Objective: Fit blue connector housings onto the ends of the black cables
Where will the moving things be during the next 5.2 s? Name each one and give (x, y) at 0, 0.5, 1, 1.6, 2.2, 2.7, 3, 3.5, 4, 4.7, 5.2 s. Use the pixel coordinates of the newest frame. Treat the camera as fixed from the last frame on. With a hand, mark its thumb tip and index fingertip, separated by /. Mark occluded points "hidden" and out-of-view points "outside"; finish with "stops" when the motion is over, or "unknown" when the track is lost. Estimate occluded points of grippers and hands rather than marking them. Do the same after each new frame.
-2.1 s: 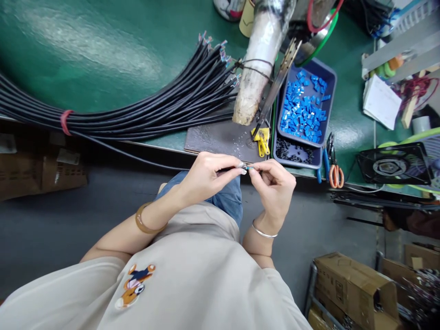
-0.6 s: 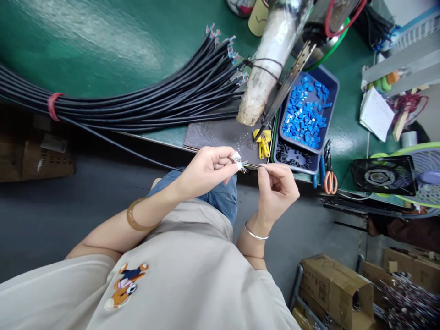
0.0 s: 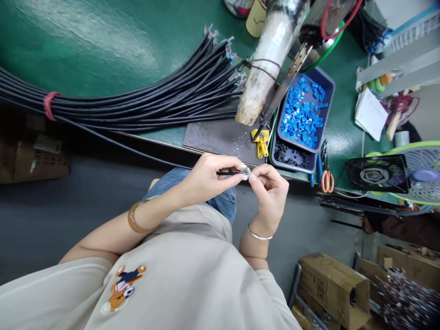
black cable: (122, 147) (118, 145) (121, 147) (123, 145) (120, 148) (119, 144) (117, 141) (105, 147) (111, 146) (128, 148) (128, 149)
thin solder wire: hidden (295, 99) (282, 149) hidden hidden hidden (306, 115) hidden hidden hidden hidden
small black plastic clip: hidden hidden hidden (253, 161) (244, 168) hidden hidden hidden hidden hidden hidden
left hand: (244, 174)/(245, 176) (263, 191)/(251, 185) (247, 162)/(243, 165) (250, 163)/(245, 167) (239, 172)/(240, 167) (239, 178)/(244, 170) (232, 215)/(230, 227) (231, 146)/(231, 145) (241, 153)/(237, 154) (243, 165)/(244, 164) (239, 167)/(241, 167)
right hand: (247, 175)/(248, 181) (288, 150)/(288, 151) (281, 163)/(282, 164) (256, 159)/(255, 159) (250, 168)/(250, 164) (254, 170)/(257, 163) (319, 149)/(318, 147) (300, 133)/(301, 135) (304, 135)/(304, 135) (256, 164)/(255, 161) (253, 166)/(249, 164)

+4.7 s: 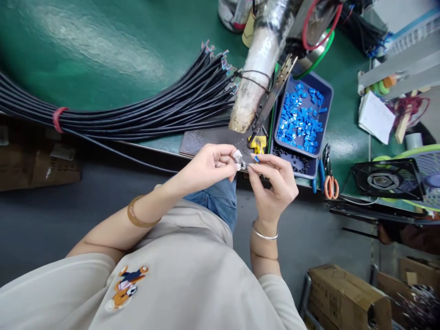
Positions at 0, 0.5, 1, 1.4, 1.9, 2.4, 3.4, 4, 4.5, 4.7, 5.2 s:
black cable: (124, 157) (124, 158) (120, 155) (119, 155) (122, 152) (124, 150) (126, 148) (128, 148) stops
blue connector: (255, 158) (247, 161) (249, 159) (256, 168) (244, 154) (246, 150) stops
left hand: (237, 171)/(238, 171) (234, 174)/(236, 174) (239, 176)/(239, 177) (240, 166)/(234, 168) (241, 159)/(236, 162) (242, 157)/(239, 161) (244, 153)/(237, 162) (243, 153)/(239, 157) stops
right hand: (251, 170)/(248, 168) (248, 173)/(244, 171) (247, 172)/(249, 175) (258, 175)/(258, 176) (247, 166)/(249, 169) (248, 163)/(249, 168) (248, 161)/(249, 166) (248, 160)/(249, 165) (248, 159)/(249, 163) (247, 160)/(248, 166) (249, 159)/(249, 162)

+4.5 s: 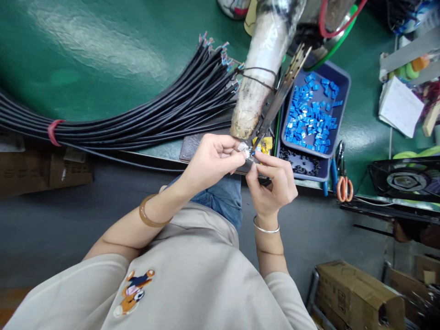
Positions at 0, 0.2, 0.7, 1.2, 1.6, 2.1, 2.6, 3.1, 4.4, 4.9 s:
blue connector: (252, 154) (250, 154) (251, 155) (249, 156) (250, 160) (249, 164) (247, 167) (247, 167) (248, 164) (254, 155)
left hand: (247, 158)/(246, 162) (247, 158)/(244, 164) (248, 161)/(244, 163) (246, 160)/(240, 165) (244, 164)/(240, 164) (244, 169)/(240, 169) (242, 169)/(239, 170) (243, 167)/(238, 171) (243, 166)/(240, 172) (247, 159)/(243, 163)
right hand: (253, 166)/(253, 171) (251, 166)/(252, 174) (253, 165)/(253, 170) (251, 168)/(252, 175) (254, 171)/(256, 175) (253, 175)/(255, 178) (251, 170)/(248, 172) (253, 171)/(253, 172) (251, 171)/(250, 172) (253, 164)/(253, 166)

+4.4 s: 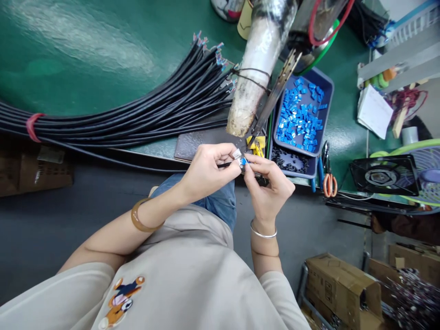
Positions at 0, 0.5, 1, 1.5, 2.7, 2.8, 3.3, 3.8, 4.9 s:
blue connector: (243, 161) (249, 153) (246, 157) (244, 165) (248, 165) (245, 168) (246, 166) (246, 160) (247, 156)
thin solder wire: hidden hidden hidden hidden hidden hidden (280, 162) (248, 163) (250, 161)
right hand: (247, 168)/(245, 169) (249, 161)/(249, 164) (248, 165)/(247, 168) (248, 169)/(247, 171) (255, 167)/(253, 167) (250, 170)/(249, 168) (306, 177)/(313, 173) (248, 170)/(247, 173) (249, 167)/(250, 171)

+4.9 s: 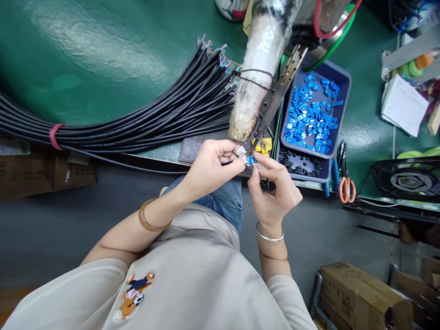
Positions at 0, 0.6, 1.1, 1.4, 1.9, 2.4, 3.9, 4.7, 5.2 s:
black cable: (124, 166) (125, 166) (125, 166) (125, 170) (112, 174) (116, 168) (124, 165) (124, 163) (118, 167)
blue connector: (251, 160) (254, 157) (255, 163) (261, 204) (238, 186) (254, 172) (253, 155) (253, 156) (252, 175)
thin solder wire: (254, 165) (251, 162) (272, 165) (286, 168) (283, 170) (279, 172) (253, 161) (252, 162) (252, 181)
left hand: (245, 162)/(242, 167) (246, 161)/(242, 163) (243, 167)/(241, 168) (239, 199)/(239, 204) (233, 198)/(227, 197) (243, 182)/(240, 184) (246, 162)/(245, 167) (244, 164)/(241, 167) (243, 179)/(232, 189)
right hand: (253, 171)/(254, 175) (253, 170)/(253, 172) (259, 174)/(260, 176) (313, 184)/(316, 190) (246, 185)/(247, 185) (268, 187)/(269, 186) (257, 168)/(259, 170) (255, 171)/(257, 170) (263, 185)/(266, 172)

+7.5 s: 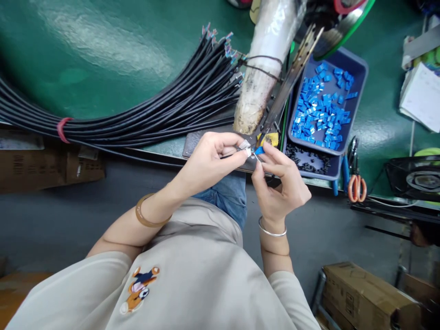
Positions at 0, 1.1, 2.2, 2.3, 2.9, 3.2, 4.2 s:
blue connector: (259, 151) (258, 152) (261, 166) (258, 164) (258, 156) (259, 152) (257, 159)
thin solder wire: (256, 157) (255, 155) (262, 153) (279, 162) (256, 160) (257, 157) hidden
left hand: (251, 154)/(248, 161) (250, 154)/(245, 164) (246, 173)/(248, 173) (247, 172)/(248, 173) (251, 160)/(244, 170) (252, 156)/(249, 164) (251, 163)/(244, 172)
right hand: (258, 165)/(258, 168) (257, 163)/(256, 164) (262, 174)/(262, 176) (287, 178)/(286, 178) (257, 169)/(258, 171) stops

